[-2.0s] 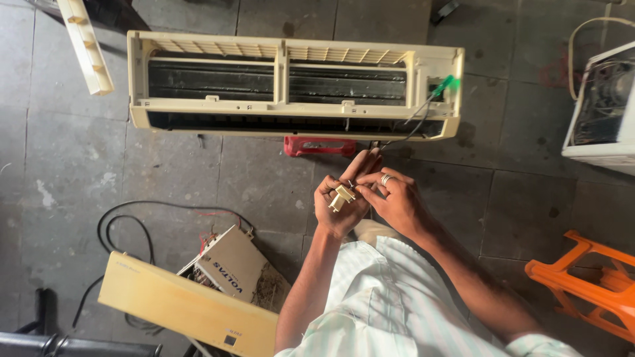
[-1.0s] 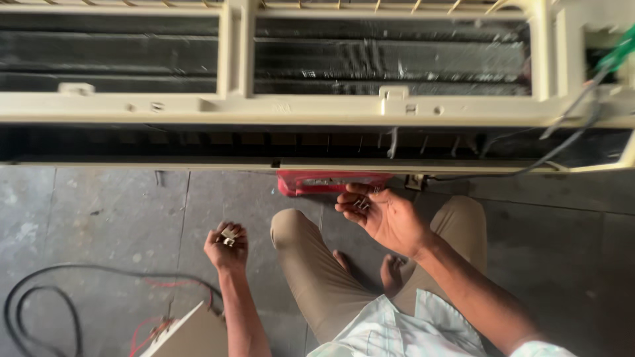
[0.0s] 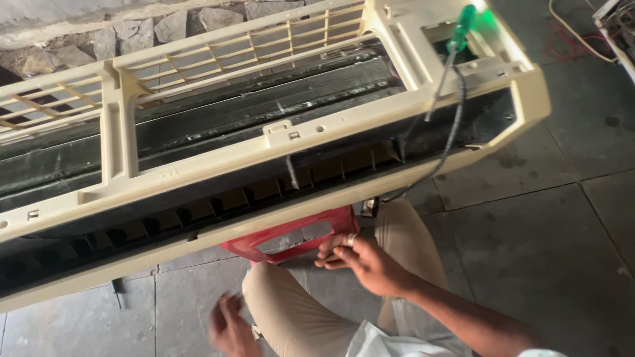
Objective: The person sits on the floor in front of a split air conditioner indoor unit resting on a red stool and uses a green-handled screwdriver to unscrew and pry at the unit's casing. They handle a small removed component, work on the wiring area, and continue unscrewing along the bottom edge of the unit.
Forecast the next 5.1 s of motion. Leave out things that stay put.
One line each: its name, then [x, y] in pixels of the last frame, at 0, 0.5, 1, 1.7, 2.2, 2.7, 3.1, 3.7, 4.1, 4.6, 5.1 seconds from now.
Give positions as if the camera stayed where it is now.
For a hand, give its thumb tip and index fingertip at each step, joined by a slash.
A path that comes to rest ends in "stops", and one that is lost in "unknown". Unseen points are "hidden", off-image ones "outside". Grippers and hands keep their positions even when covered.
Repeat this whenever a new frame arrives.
green-handled screwdriver: [454, 50] [454, 50] [454, 50] [499, 52] [486, 147] [474, 134] [481, 136] [505, 161] [486, 166] [482, 247] [567, 237]
handful of small screws: [345, 244] [372, 237] [403, 229] [403, 231] [391, 218] [388, 205] hidden hidden hidden hidden hidden
small metal screw: hidden hidden hidden hidden [386, 202] [381, 185] [389, 188] [407, 203] [383, 220] [385, 278] [474, 269]
left hand: [227, 284]/[229, 271] [331, 244]/[352, 216] [396, 231]/[408, 190] [397, 214]/[396, 178] [372, 199]/[389, 171] [373, 188]/[387, 171] [378, 191]/[392, 177] [396, 199]/[413, 197] [372, 220]/[395, 209] [375, 275]/[398, 268] [473, 260]/[486, 281]
right hand: [340, 255]/[323, 253] [350, 283]/[332, 262] [490, 49]/[491, 30] outside [550, 114]/[551, 114] [534, 91]/[532, 94] [529, 111]/[536, 94] [560, 138]/[580, 121] [542, 152]/[561, 131] [583, 249]/[576, 265] outside

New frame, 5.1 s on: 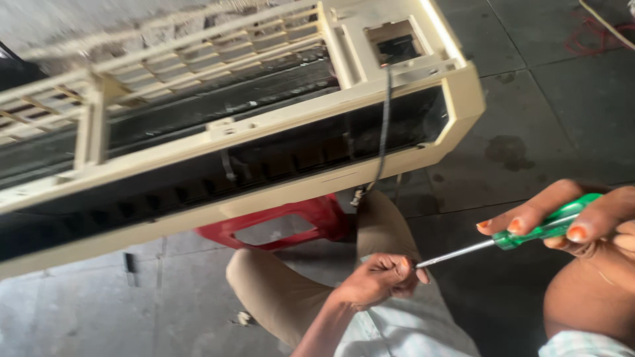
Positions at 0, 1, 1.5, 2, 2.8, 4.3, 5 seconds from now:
green-handled screwdriver: [508, 239] [540, 124] [512, 108] [504, 121] [480, 100] [473, 95] [462, 93]
small metal screw: [415, 267] [418, 150] [432, 147] [427, 147] stops
left hand: [412, 257]/[427, 279] [421, 157]/[429, 144] [430, 155]/[427, 133] [432, 154]/[424, 139] [433, 155]/[425, 147] [429, 157]/[422, 149] [428, 158]/[421, 147]
right hand: [603, 228]/[581, 233] [600, 114]/[571, 98] [566, 103]/[545, 100] [557, 98]/[519, 109] [504, 120]/[485, 80] [495, 111]/[479, 71] [470, 106]/[470, 73]

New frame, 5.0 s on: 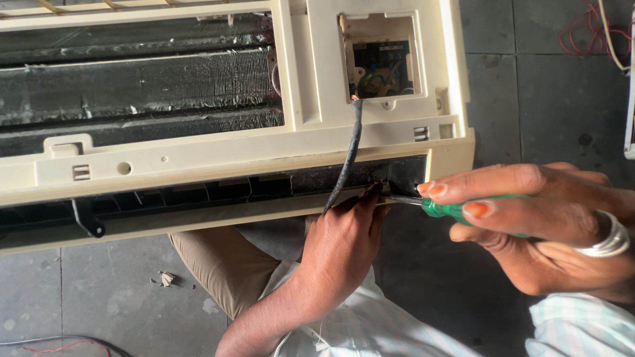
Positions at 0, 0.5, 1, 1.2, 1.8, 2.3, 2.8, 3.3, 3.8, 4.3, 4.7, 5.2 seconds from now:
green-handled screwdriver: [446, 209] [465, 196] [463, 199] [451, 205] [447, 212] [439, 216] [426, 207] [434, 222] [435, 225] [424, 225] [415, 233] [429, 210]
left hand: [382, 212]/[378, 191] [388, 267]/[388, 233] [373, 260]/[372, 227] [374, 257]/[375, 225] [375, 255]/[374, 222] [376, 255]/[377, 225] [377, 256]/[379, 229] [376, 256]/[377, 237] [383, 254]/[385, 236] [365, 268]/[369, 252] [355, 273]/[360, 258] [361, 261]/[366, 247]
right hand: [451, 221]/[469, 201] [540, 246]/[526, 152] [531, 206]/[525, 141] [482, 221]/[493, 177] [455, 236]/[485, 198] [428, 238]/[479, 207] [435, 244]/[460, 222] [430, 246]/[450, 224] [413, 244]/[438, 214] [415, 238]/[442, 206] [406, 227]/[433, 215] [419, 242]/[464, 191]

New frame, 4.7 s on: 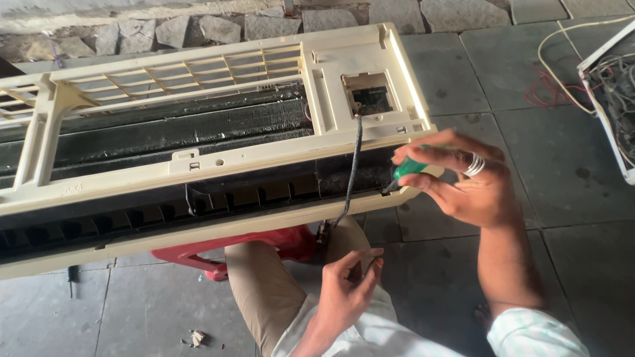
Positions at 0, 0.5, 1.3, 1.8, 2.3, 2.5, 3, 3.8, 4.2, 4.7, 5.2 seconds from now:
green-handled screwdriver: [404, 173] [410, 157] [410, 166] [411, 153] [413, 154] [413, 147] [417, 155] [417, 143] [416, 157] [407, 160] [404, 157]
left hand: [378, 265]/[381, 253] [382, 254]/[385, 244] [390, 231]/[392, 221] [392, 233]/[395, 223] [392, 231]/[394, 222] [392, 230]/[394, 222] [391, 229]/[394, 219] [391, 229]/[394, 220] [391, 228]/[393, 220] [389, 227]/[391, 220] [378, 218]/[380, 232]
right hand: [401, 180]/[407, 146] [411, 187]/[423, 134] [409, 187]/[414, 159] [411, 180]/[414, 155] [403, 176]/[410, 146] [412, 172]/[413, 142] [410, 185]/[413, 153] [408, 184]/[408, 149] [415, 179]/[415, 146] [415, 178]/[410, 150] [397, 179]/[404, 144]

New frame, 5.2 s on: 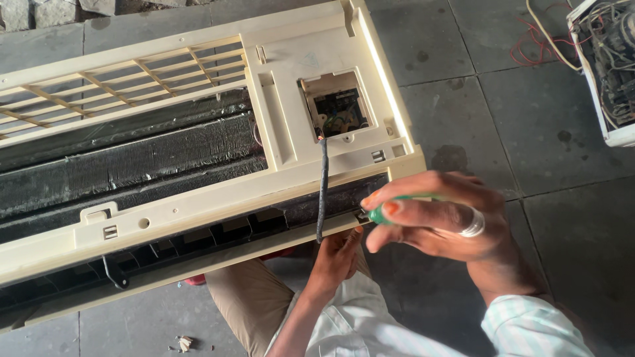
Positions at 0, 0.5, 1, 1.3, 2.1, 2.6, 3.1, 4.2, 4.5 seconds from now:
green-handled screwdriver: [380, 213] [388, 197] hidden hidden [379, 239] [375, 244] [372, 248] [381, 242] [372, 224]
left hand: [357, 229]/[360, 243] [363, 219]/[357, 228] [365, 217]/[360, 224] [363, 213]/[358, 223] [367, 210]/[362, 214] [367, 209]/[362, 210] [369, 210]/[362, 209] [370, 211]/[362, 213] [369, 208]/[362, 214]
right hand: [373, 234]/[379, 205] [384, 210]/[398, 181] [420, 184]/[416, 211] [383, 207]/[361, 230] [396, 198]/[395, 223] [393, 170]/[395, 207] [400, 182]/[410, 204] [392, 169]/[413, 195] [395, 155]/[413, 186]

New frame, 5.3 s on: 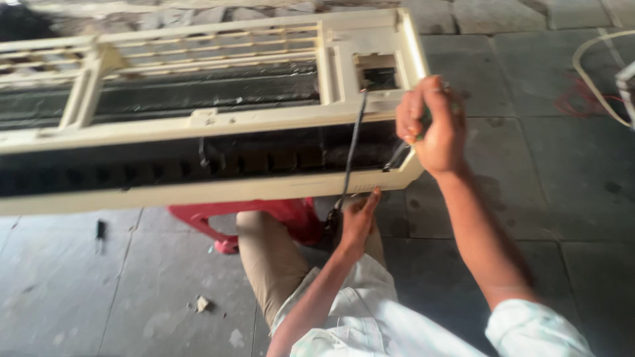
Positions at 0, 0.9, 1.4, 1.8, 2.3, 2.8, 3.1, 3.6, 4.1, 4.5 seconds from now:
green-handled screwdriver: [407, 145] [419, 130] [354, 171] [296, 207] [215, 259] [201, 213] [216, 192] [198, 207] [207, 211] [76, 176]
small metal screw: hidden hidden hidden hidden hidden [165, 242] [179, 234] [176, 231] [154, 229] [121, 209]
left hand: [384, 172]/[386, 195] [310, 213]/[327, 188] [230, 228]/[235, 225] [172, 229]/[191, 219] [167, 238]/[179, 222] [161, 245]/[167, 230] [178, 235]/[185, 224] [170, 237]/[175, 228] [160, 234]/[154, 224] [132, 213]/[110, 204]
right hand: [441, 71]/[425, 108] [443, 108]/[421, 133] unknown

